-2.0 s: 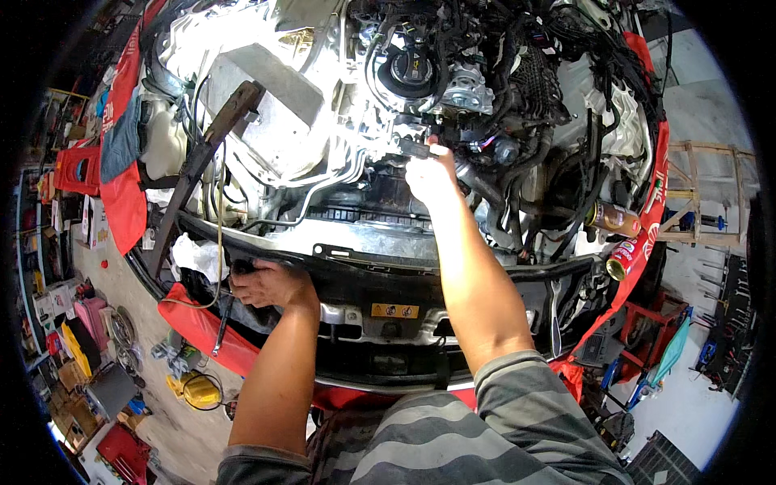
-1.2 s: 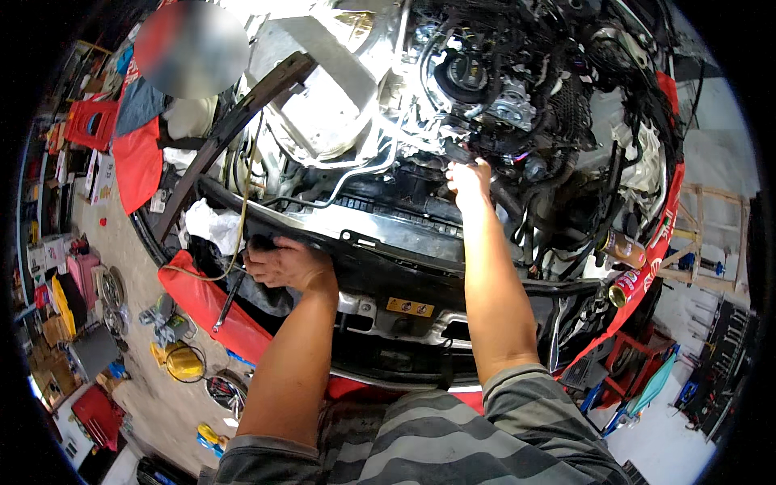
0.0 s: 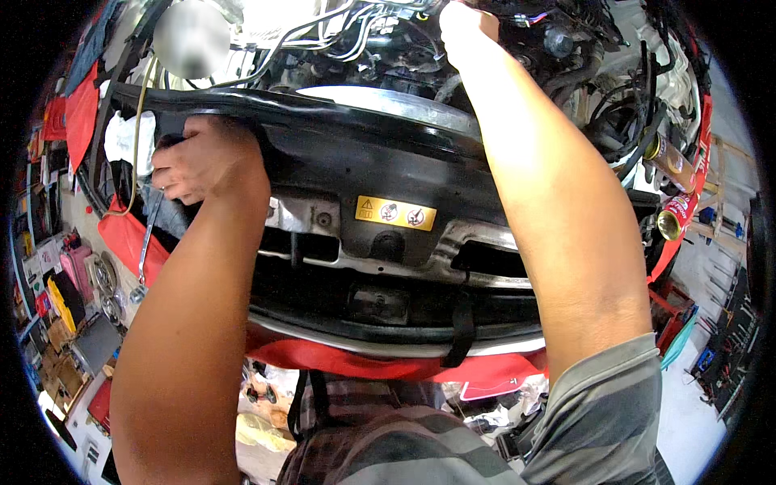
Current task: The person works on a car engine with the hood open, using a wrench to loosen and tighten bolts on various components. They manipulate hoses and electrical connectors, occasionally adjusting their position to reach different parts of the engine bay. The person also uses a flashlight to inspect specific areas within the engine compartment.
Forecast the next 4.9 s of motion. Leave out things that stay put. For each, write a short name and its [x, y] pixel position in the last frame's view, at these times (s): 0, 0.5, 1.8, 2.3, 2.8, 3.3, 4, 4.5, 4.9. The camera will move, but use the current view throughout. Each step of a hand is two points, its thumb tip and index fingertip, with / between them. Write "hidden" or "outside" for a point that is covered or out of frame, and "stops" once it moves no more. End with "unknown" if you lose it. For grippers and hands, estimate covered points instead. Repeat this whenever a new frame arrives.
left hand: [213, 126]/[188, 112] [191, 123]/[176, 116] [190, 129]/[184, 140] [175, 147]/[161, 150] [181, 138]/[167, 134] [183, 134]/[168, 127] [191, 131]/[178, 125] [172, 144]/[154, 166] [188, 139]/[172, 130]
right hand: [450, 31]/[455, 26] outside/[427, 7] [406, 53]/[411, 53] [387, 40]/[398, 47] [399, 10]/[399, 19] [412, 20]/[412, 29] [410, 22]/[411, 26] [415, 24]/[412, 27] [420, 26]/[420, 28]

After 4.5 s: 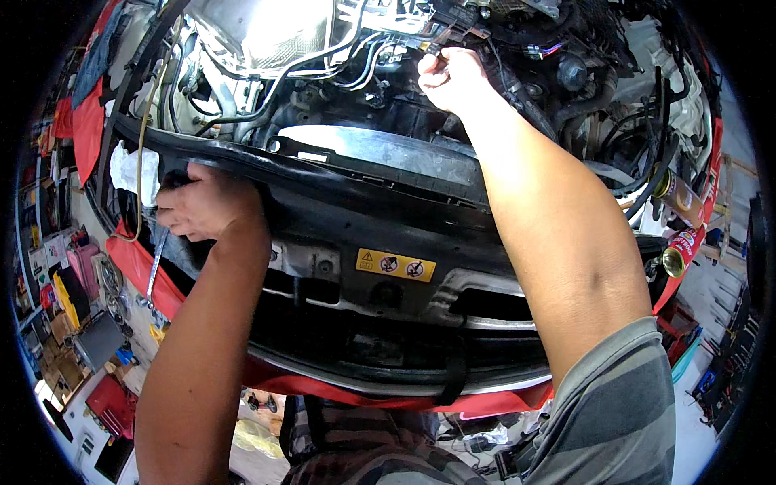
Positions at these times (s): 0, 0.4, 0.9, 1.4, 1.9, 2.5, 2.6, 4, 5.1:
left hand: [184, 170]/[165, 190] [200, 166]/[183, 156] [204, 172]/[182, 160] [207, 163]/[188, 153] [211, 169]/[184, 152] [216, 167]/[181, 159] [215, 167]/[180, 160] [199, 171]/[178, 196] [213, 172]/[183, 163]
right hand: [436, 49]/[433, 53] [441, 51]/[441, 53] [433, 52]/[423, 54] [432, 57]/[432, 56] [420, 52]/[423, 58] [419, 52]/[405, 58] [419, 52]/[407, 58] [422, 84]/[440, 84] [447, 97]/[464, 101]

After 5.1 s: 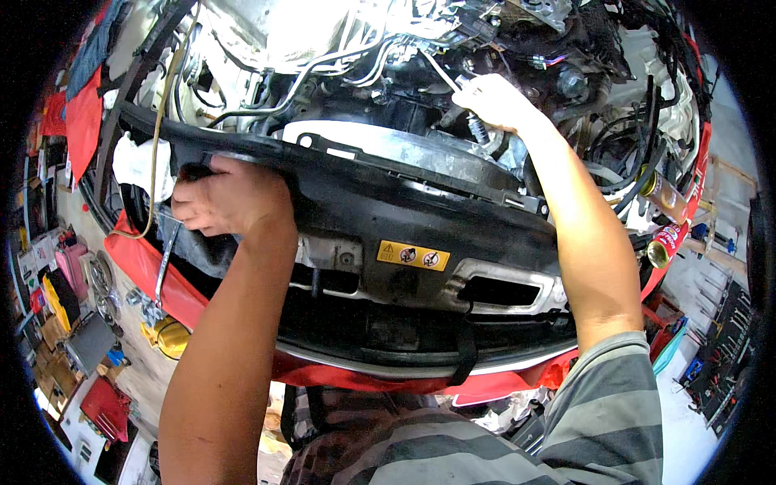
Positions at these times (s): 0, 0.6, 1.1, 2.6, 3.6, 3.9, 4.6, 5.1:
chrome slotted sensor socket: [464, 82] [483, 75] [643, 204] [508, 91] [545, 72] [552, 71] [569, 77] [556, 79]
sensor cable with black connector: [458, 92] [463, 99] hidden [433, 88] [477, 64] [489, 62] [501, 73] [503, 72]
left hand: [233, 165]/[201, 154] [228, 161]/[201, 147] [244, 163]/[226, 160] [461, 110]/[459, 119] [502, 75]/[504, 75] [505, 64]/[512, 67] [502, 78]/[504, 68] [507, 79]/[510, 69]
right hand: [456, 99]/[470, 103] [474, 83]/[474, 102] [629, 186]/[617, 192] [506, 99]/[506, 103] [540, 77]/[541, 61] [545, 78]/[547, 72] [552, 82]/[554, 85] [544, 84]/[542, 79]

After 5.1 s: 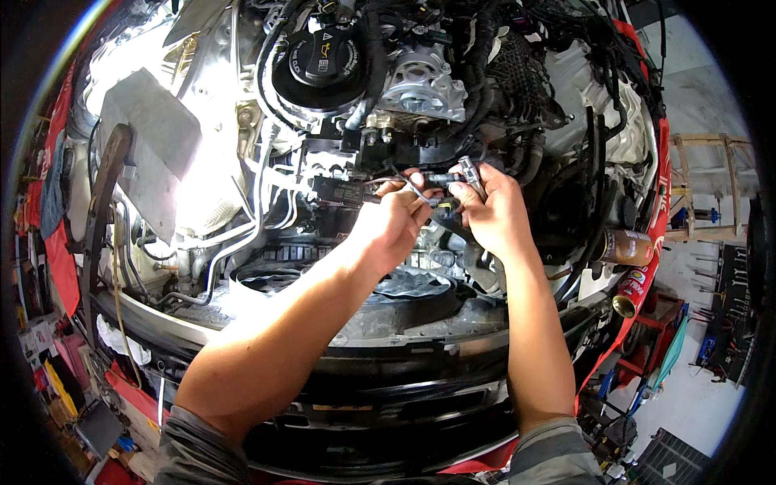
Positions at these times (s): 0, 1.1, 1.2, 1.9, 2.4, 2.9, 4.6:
chrome slotted sensor socket: [470, 173] [522, 161] [506, 165] [464, 192] [464, 194] [469, 183] [371, 188]
sensor cable with black connector: [410, 186] [397, 201] [396, 200] [400, 202] [407, 208] [420, 194] hidden
left hand: [415, 193]/[417, 180] [412, 189]/[418, 188] [416, 188]/[418, 185] [416, 170]/[421, 185] [416, 175]/[431, 190] [425, 166]/[432, 181] [214, 335]/[220, 355]
right hand: [456, 186]/[454, 179] [503, 161]/[502, 169] [494, 165]/[497, 169] [452, 196]/[460, 173] [453, 196]/[459, 184] [456, 188]/[463, 175] [360, 182]/[361, 191]

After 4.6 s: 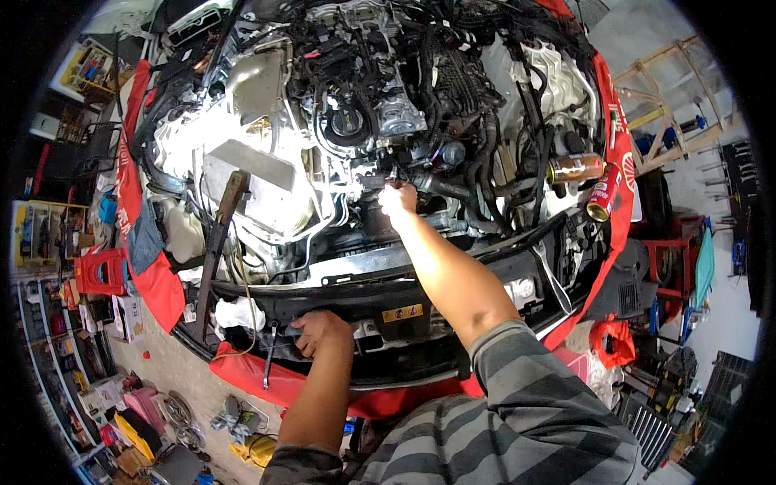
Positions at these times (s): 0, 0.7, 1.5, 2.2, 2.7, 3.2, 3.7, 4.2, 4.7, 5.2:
long chrome ratchet wrench: [553, 279] [553, 279] [553, 279] [553, 279] [553, 279] [553, 279] [550, 271] [547, 267] [465, 199] [459, 181]
right hand: [386, 183]/[388, 188] [388, 172]/[398, 176] [389, 172]/[385, 173] [394, 170]/[391, 173] [397, 169]/[391, 168] [428, 183]/[429, 188] [549, 265]/[557, 259] [535, 266]/[545, 256] [417, 219]/[435, 212] [422, 198]/[427, 196]

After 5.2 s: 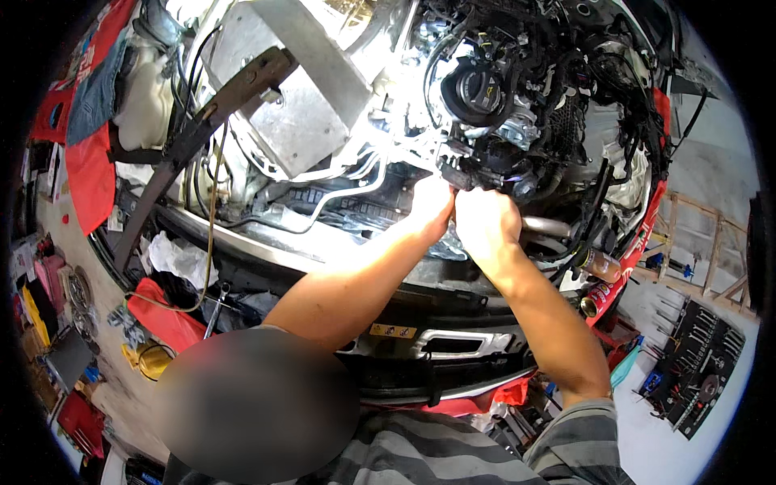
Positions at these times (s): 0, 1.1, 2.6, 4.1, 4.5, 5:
long chrome ratchet wrench: [521, 223] [498, 230] [505, 222] [467, 220] [483, 219] [508, 207]
left hand: [453, 202]/[450, 196] [438, 163]/[441, 171] [452, 166]/[450, 175] [423, 169]/[438, 178] [426, 166]/[436, 175] [436, 162]/[444, 170]
right hand: [468, 210]/[472, 210] [501, 221]/[499, 219] [503, 210]/[503, 220] [467, 213]/[473, 211] [477, 214]/[480, 217] [497, 200]/[509, 208]

